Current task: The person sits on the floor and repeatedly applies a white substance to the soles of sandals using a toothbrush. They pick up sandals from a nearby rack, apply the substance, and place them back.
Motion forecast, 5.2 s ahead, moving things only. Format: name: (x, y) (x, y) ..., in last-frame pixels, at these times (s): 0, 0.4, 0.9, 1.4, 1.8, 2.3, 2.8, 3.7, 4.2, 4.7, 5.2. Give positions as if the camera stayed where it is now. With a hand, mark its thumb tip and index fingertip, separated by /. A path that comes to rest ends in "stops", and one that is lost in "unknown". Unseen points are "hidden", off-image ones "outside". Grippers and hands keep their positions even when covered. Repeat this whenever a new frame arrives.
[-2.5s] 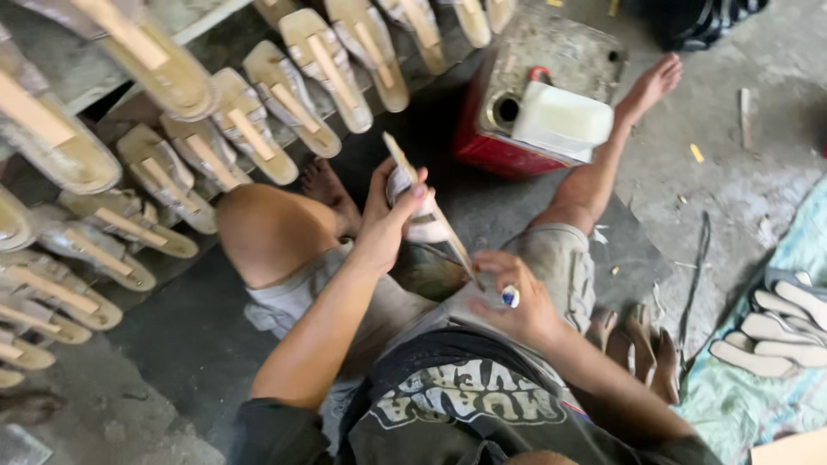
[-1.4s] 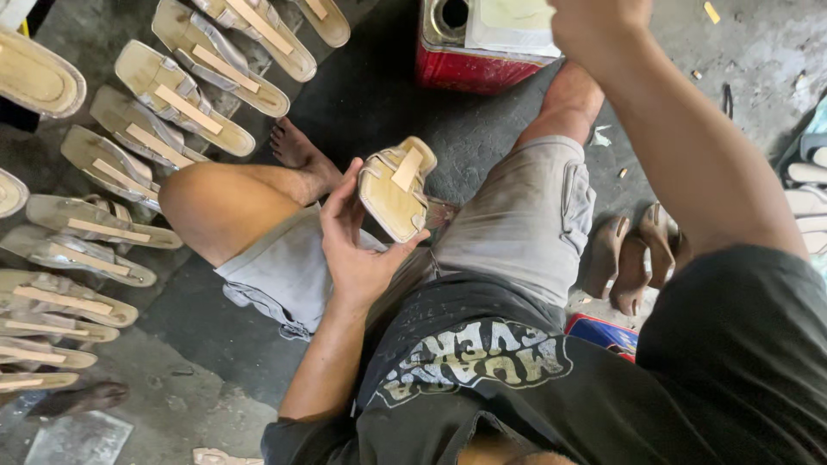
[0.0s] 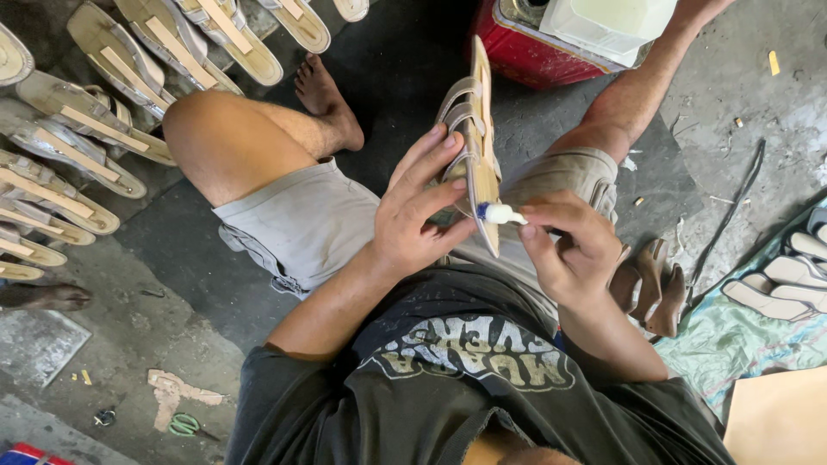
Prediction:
tan-soled sandal with pale straps: (479, 145) (489, 156) (495, 184) (497, 201) (508, 235) (507, 249) (480, 227) (471, 232) (469, 229) (444, 198) (454, 202)
white toothbrush with blue bristles: (512, 216) (516, 209) (516, 226) (521, 214) (529, 209) (531, 221) (518, 173) (519, 195) (520, 229) (505, 211) hidden
left hand: (488, 221)/(466, 184) (489, 233)/(471, 183) (492, 247)/(470, 162) (494, 265)/(473, 152) (490, 278)/(488, 160) (481, 273)/(493, 167) (447, 199)/(467, 143) (438, 192)/(463, 138) (439, 207)/(455, 147) (384, 135)/(441, 124) (419, 160)/(428, 123)
right hand: (528, 216)/(532, 206) (532, 212)/(536, 206) (531, 220)/(538, 212) (536, 211)/(545, 205) (543, 199)/(554, 193) (543, 207)/(554, 200) (537, 177)/(546, 173) (540, 192)/(548, 188) (541, 212)/(544, 204) (537, 214)/(535, 203) outside

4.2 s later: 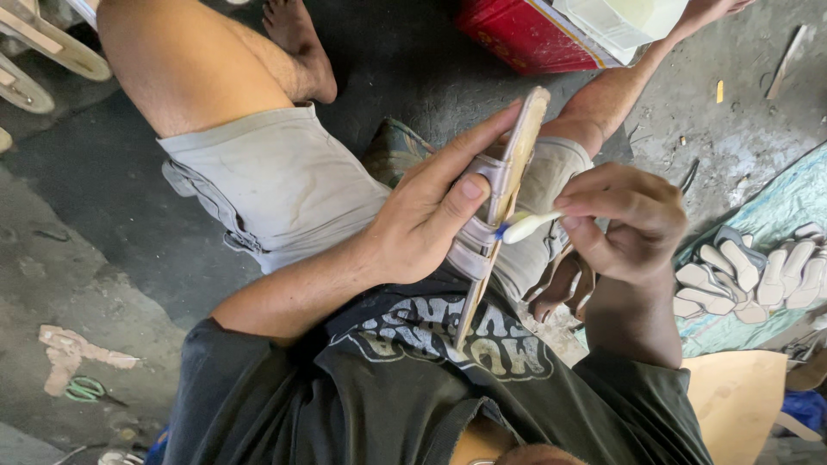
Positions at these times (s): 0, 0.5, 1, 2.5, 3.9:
tan-soled sandal with pale straps: (501, 217) (449, 175) (458, 182) (502, 196) (500, 162)
white toothbrush with blue bristles: (535, 223) (513, 201) hidden (536, 189) (540, 243)
left hand: (479, 187)/(498, 120) (398, 89)/(459, 93) (434, 127)/(442, 88) (488, 173)/(479, 90) (505, 217)/(449, 56)
right hand: (561, 209)/(568, 202) (545, 210)/(546, 199) (668, 1)/outside (563, 182)/(569, 180) (566, 226)/(570, 223)

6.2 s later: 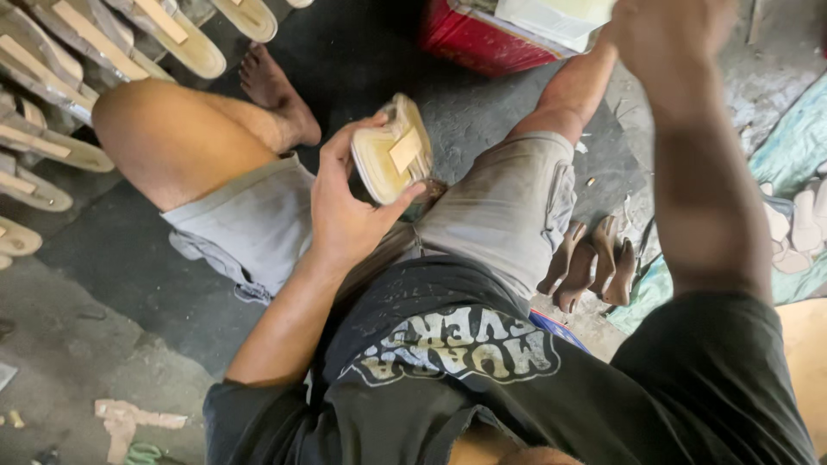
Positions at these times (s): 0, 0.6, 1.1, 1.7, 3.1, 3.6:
tan-soled sandal with pale straps: (393, 152) (415, 157) (405, 147) (425, 154) (426, 176) (422, 175)
white toothbrush with blue bristles: hidden (453, 218) (452, 220) (471, 181) (468, 179) (475, 184)
left hand: (425, 187)/(371, 128) (428, 199)/(400, 198) (419, 179)/(397, 177) (441, 212)/(408, 148) (407, 214)/(404, 141) (405, 205)/(400, 139)

